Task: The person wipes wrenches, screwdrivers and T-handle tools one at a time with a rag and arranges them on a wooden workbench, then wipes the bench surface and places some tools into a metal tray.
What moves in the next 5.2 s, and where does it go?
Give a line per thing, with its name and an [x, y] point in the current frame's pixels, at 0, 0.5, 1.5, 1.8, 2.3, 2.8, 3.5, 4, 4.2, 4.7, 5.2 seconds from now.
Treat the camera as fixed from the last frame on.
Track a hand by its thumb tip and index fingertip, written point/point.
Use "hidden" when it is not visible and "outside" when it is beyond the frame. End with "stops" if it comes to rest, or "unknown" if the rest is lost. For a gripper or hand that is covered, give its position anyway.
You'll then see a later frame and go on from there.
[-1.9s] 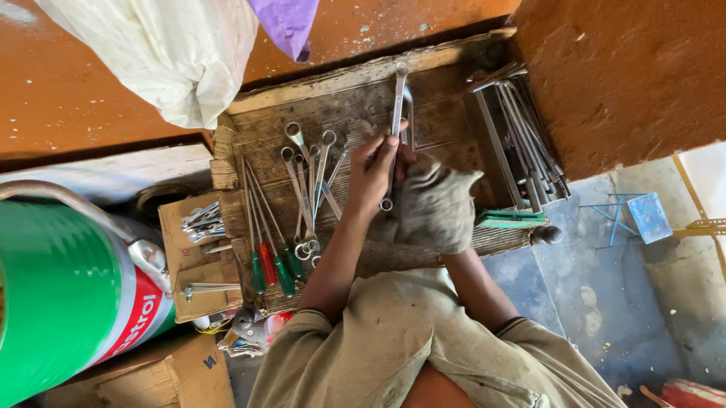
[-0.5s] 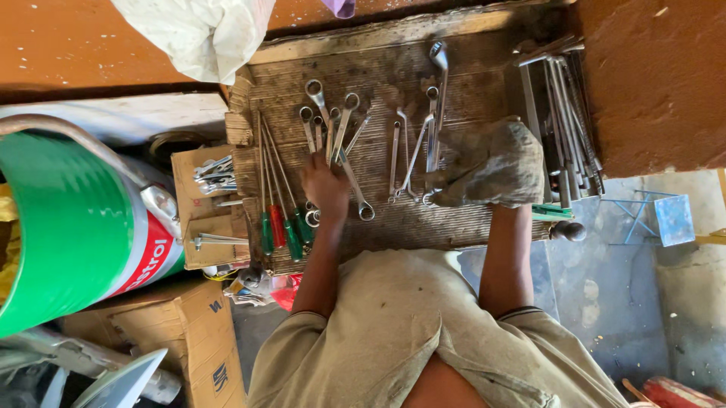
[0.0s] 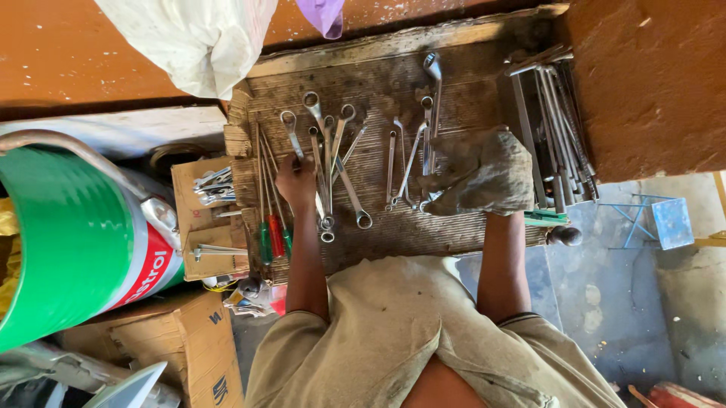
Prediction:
dirty grey rag: [488, 176] [427, 177] [476, 142] [456, 182] [436, 214] [436, 226] [491, 140] [480, 144] [516, 141] [458, 167] [444, 185]
large ring wrench: [306, 173] [392, 166] [503, 111] [481, 112] [396, 121] [384, 121] [448, 154] [438, 170] [448, 156] [408, 127] [420, 121]
left hand: [309, 156]/[305, 154] [398, 170]/[392, 157] [410, 174]/[399, 128] [437, 124]/[418, 72] [392, 69]/[403, 77] [385, 114]/[368, 79] [439, 161]/[446, 143] [443, 184]/[449, 173] [442, 171]/[447, 153] [416, 111]/[424, 102] [357, 151]/[347, 133]
right hand: [469, 150]/[475, 141] [406, 157]/[410, 146] [484, 95]/[470, 87] [464, 114]/[443, 106] [408, 192]/[409, 180] [406, 195]/[412, 187] [448, 158]/[466, 103] [449, 155]/[482, 93] [467, 135]/[503, 85] [423, 164]/[436, 145] [410, 185]/[419, 178]

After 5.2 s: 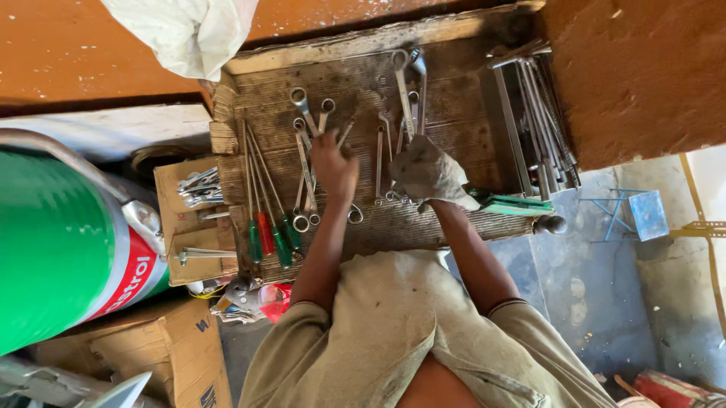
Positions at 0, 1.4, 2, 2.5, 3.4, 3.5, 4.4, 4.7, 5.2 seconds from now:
dirty grey rag: [431, 176] [420, 164] [453, 123] [446, 126] [461, 153] [431, 148] [445, 203] [433, 206] [436, 211]
large ring wrench: [406, 113] [383, 133] stops
medium ring wrench: [319, 168] [389, 136] [408, 150] [416, 154] [410, 138] [408, 135] [394, 138] [400, 114] [398, 123]
left hand: [345, 146]/[334, 129] [381, 147]/[384, 118] [413, 187]/[410, 148] [406, 190]/[411, 152] [402, 161]/[404, 144] [399, 154]/[402, 151] [355, 81]/[355, 72] [406, 123]/[415, 117] [405, 130]/[402, 127]
right hand: [398, 176]/[406, 170] [380, 143]/[381, 126] [410, 128]/[414, 120] [428, 96]/[423, 92] [448, 112]/[448, 113] [429, 123]/[430, 120] [414, 179]/[411, 162] [408, 182]/[407, 158] [408, 186]/[415, 153]

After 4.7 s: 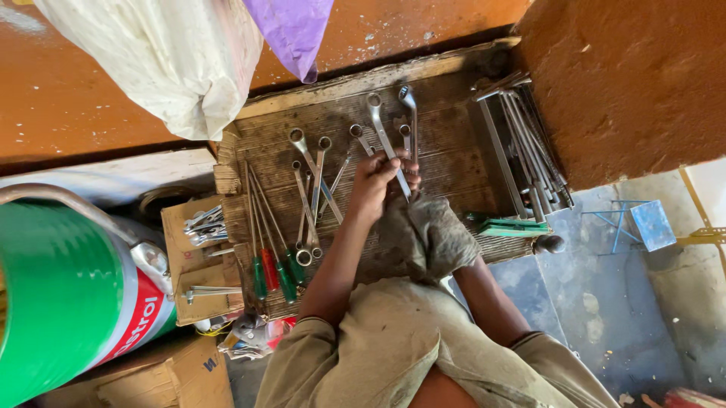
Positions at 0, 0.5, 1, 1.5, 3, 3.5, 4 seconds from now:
dirty grey rag: [431, 236] [434, 241] [435, 238] [437, 236] [428, 230] [438, 198] [439, 198]
medium ring wrench: [391, 153] [390, 161] [391, 163] [404, 171] hidden hidden hidden
small ring wrench: [306, 209] [306, 209] [306, 209] [306, 209] [354, 180] [420, 182] [415, 184]
left hand: [399, 158]/[408, 152] [400, 164]/[396, 160] [400, 177]/[397, 158] [411, 188]/[414, 175] [352, 201]/[351, 191] [405, 206]/[409, 195] [399, 221]/[402, 206]
right hand: [405, 214]/[403, 191] [405, 219]/[409, 187] [403, 224]/[410, 204] [415, 234]/[414, 228] [398, 225]/[403, 195] [416, 176]/[424, 169] [459, 159]/[451, 159]

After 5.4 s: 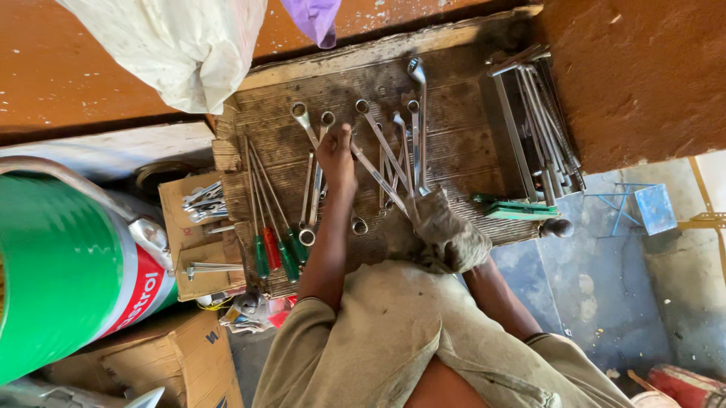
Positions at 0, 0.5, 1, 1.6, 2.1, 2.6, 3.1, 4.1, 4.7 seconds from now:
dirty grey rag: [448, 232] [434, 225] [442, 219] [460, 224] [454, 217] [458, 181] [455, 181] [455, 194] [450, 186]
small ring wrench: [379, 179] [398, 151] [412, 151] stops
thin ring wrench: [341, 162] [341, 162] [341, 162] [359, 165] [355, 161] [396, 183] [410, 183] [406, 175] [423, 157]
left hand: [348, 125]/[350, 134] [410, 155]/[412, 153] [366, 155]/[363, 144] [362, 160]/[355, 142] [362, 150]/[357, 141] [392, 183]/[392, 177] [400, 194]/[405, 180] [406, 178]/[417, 177] [408, 168]/[409, 157]
right hand: [406, 214]/[406, 206] [412, 218]/[414, 203] [421, 217]/[424, 197] [420, 231]/[415, 198] [430, 203]/[429, 180] [419, 179]/[427, 150] [417, 167]/[423, 147] [425, 160]/[414, 160] [422, 154]/[423, 142]

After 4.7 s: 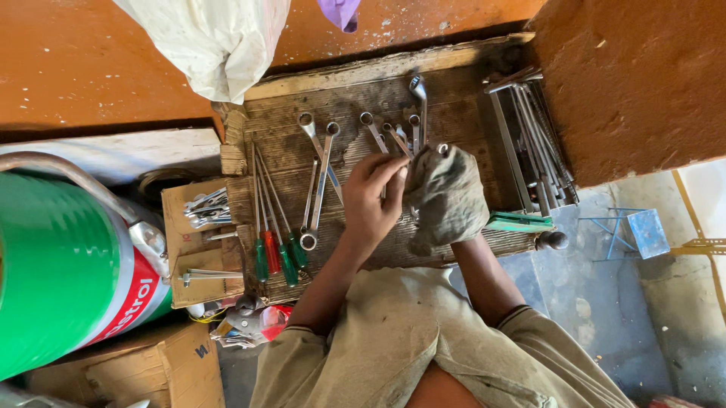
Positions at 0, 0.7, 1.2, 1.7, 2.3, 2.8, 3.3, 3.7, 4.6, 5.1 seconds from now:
dirty grey rag: [448, 195] [443, 231] [439, 235] [444, 245] [433, 227] [432, 199] [449, 175] [442, 179] [437, 209] [435, 236]
thin ring wrench: [422, 164] [386, 169] [405, 155] [395, 161] hidden hidden hidden hidden hidden hidden
thin short ring wrench: [310, 195] [310, 195] [310, 195] [310, 195] [310, 189] [392, 163] [419, 188] [425, 173] [419, 167] [394, 166]
left hand: [409, 171]/[409, 161] [365, 125]/[363, 134] [413, 161]/[415, 166] [362, 161]/[363, 159] [311, 196]/[306, 192] [381, 184]/[384, 170] [416, 210]/[418, 181] [418, 188]/[415, 182] [410, 164]/[402, 161] [367, 128]/[367, 130]
right hand: [421, 163]/[423, 153] [414, 224]/[411, 208] [417, 210]/[419, 193] [422, 230]/[423, 219] [407, 213]/[411, 189] [397, 197]/[393, 158] [416, 162]/[427, 148] [414, 162]/[420, 146] [400, 184]/[396, 186] [410, 233]/[411, 223]

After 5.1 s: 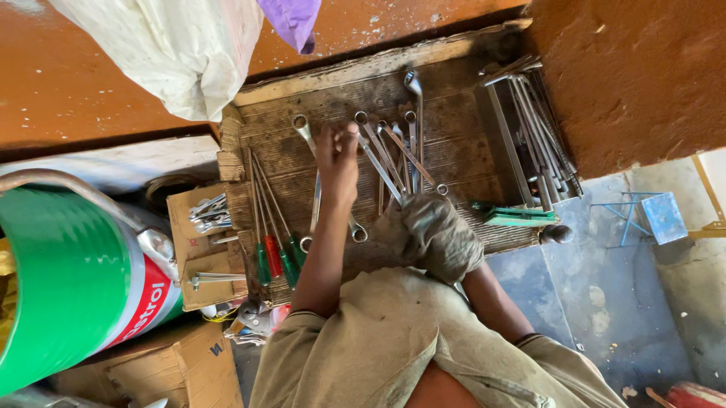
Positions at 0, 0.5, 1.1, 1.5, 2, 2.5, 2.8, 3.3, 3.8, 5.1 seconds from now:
dirty grey rag: [434, 235] [441, 236] [453, 242] [446, 235] [409, 204] [432, 185] [437, 178] [447, 192] [446, 229] [472, 232]
thin short ring wrench: [382, 172] [397, 160] [387, 143] stops
long ring wrench: [316, 190] [316, 190] [316, 190] [320, 183] [393, 155] [420, 170] [421, 167] [444, 162] [391, 143] [362, 153]
left hand: [360, 129]/[360, 132] [406, 167]/[408, 166] [342, 184]/[325, 168] [321, 191]/[308, 185] [377, 186]/[374, 176] [386, 203]/[389, 190] [386, 206]/[387, 196] [401, 148]/[397, 131] [378, 98]/[383, 102] [357, 139]/[376, 114]
right hand: [409, 233]/[409, 223] [414, 229]/[414, 219] [415, 240]/[416, 224] [410, 234]/[410, 215] [371, 183]/[373, 172] [447, 136]/[434, 141] [426, 141]/[422, 141] [416, 156]/[415, 150] [403, 208]/[398, 196] [435, 204]/[441, 181]

